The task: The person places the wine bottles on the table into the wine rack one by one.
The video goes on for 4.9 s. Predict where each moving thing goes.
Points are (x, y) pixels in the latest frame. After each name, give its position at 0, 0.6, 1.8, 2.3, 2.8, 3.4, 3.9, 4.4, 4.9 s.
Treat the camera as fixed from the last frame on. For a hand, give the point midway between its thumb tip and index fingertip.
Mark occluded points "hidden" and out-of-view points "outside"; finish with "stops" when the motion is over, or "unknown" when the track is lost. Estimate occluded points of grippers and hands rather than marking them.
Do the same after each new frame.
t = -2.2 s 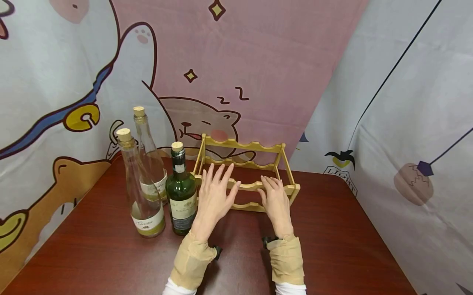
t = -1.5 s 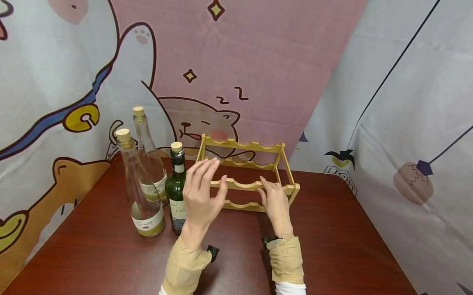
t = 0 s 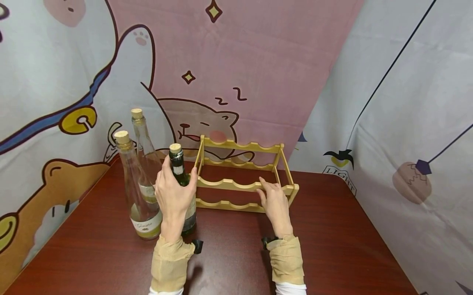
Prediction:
dark green wine bottle: (180, 196) (180, 195) (182, 193) (187, 192) (197, 194) (212, 198) (223, 203) (229, 207) (232, 208)
left hand: (183, 162) (183, 167) (186, 168) (195, 169) (211, 172) (232, 179) (247, 185) (251, 189) (252, 191)

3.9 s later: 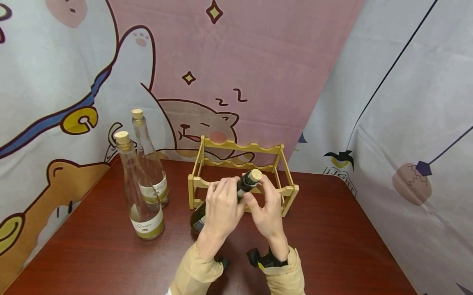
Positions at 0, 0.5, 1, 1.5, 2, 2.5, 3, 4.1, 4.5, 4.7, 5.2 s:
dark green wine bottle: (223, 204) (229, 208) (232, 209) (231, 207) (249, 200) (272, 195) (280, 195) (274, 195) (264, 188) (261, 188) (256, 188)
left hand: (247, 186) (251, 190) (252, 192) (248, 194) (261, 192) (261, 197) (258, 197) (249, 196) (241, 192) (240, 191) (234, 190)
right hand: (247, 182) (248, 184) (250, 185) (252, 185) (288, 186) (326, 188) (339, 188) (336, 185) (318, 176) (311, 175) (307, 181)

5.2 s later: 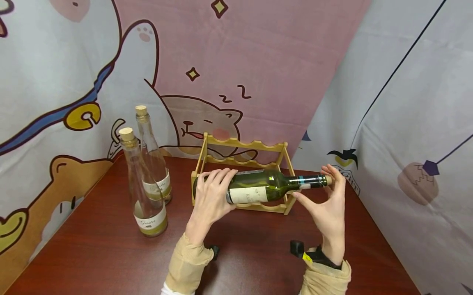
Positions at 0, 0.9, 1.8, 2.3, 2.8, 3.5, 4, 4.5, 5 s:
dark green wine bottle: (261, 186) (258, 192) (258, 195) (258, 196) (264, 200) (272, 214) (283, 226) (293, 232) (299, 234)
right hand: (312, 180) (297, 190) (288, 203) (288, 202) (297, 207) (306, 225) (317, 244) (325, 261) (329, 268)

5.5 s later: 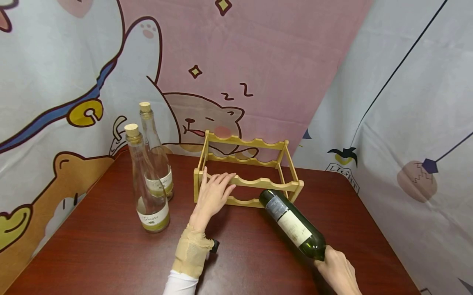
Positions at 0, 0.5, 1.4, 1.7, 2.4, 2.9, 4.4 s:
dark green wine bottle: (297, 229) (290, 223) (278, 207) (275, 200) (272, 192) (273, 186) (272, 182)
right hand: (324, 263) (315, 255) (295, 238) (289, 232) (284, 219) (285, 211) (280, 199)

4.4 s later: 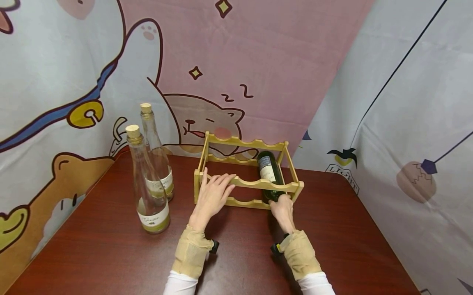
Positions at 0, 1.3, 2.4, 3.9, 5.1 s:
right hand: (280, 200) (275, 199) (274, 209) (276, 211) (277, 211)

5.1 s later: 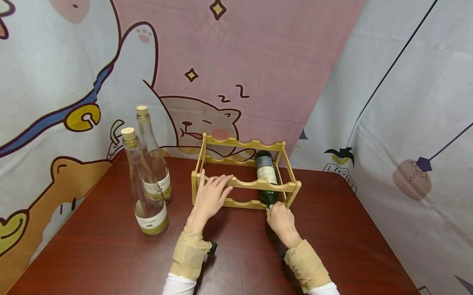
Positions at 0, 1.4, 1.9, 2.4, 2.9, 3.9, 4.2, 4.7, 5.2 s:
left hand: (235, 182) (234, 182) (235, 182) (234, 183) (234, 179) (206, 162) (180, 159) (141, 161) (147, 165)
right hand: (275, 211) (274, 212) (276, 212) (279, 204) (281, 186) (276, 186) stops

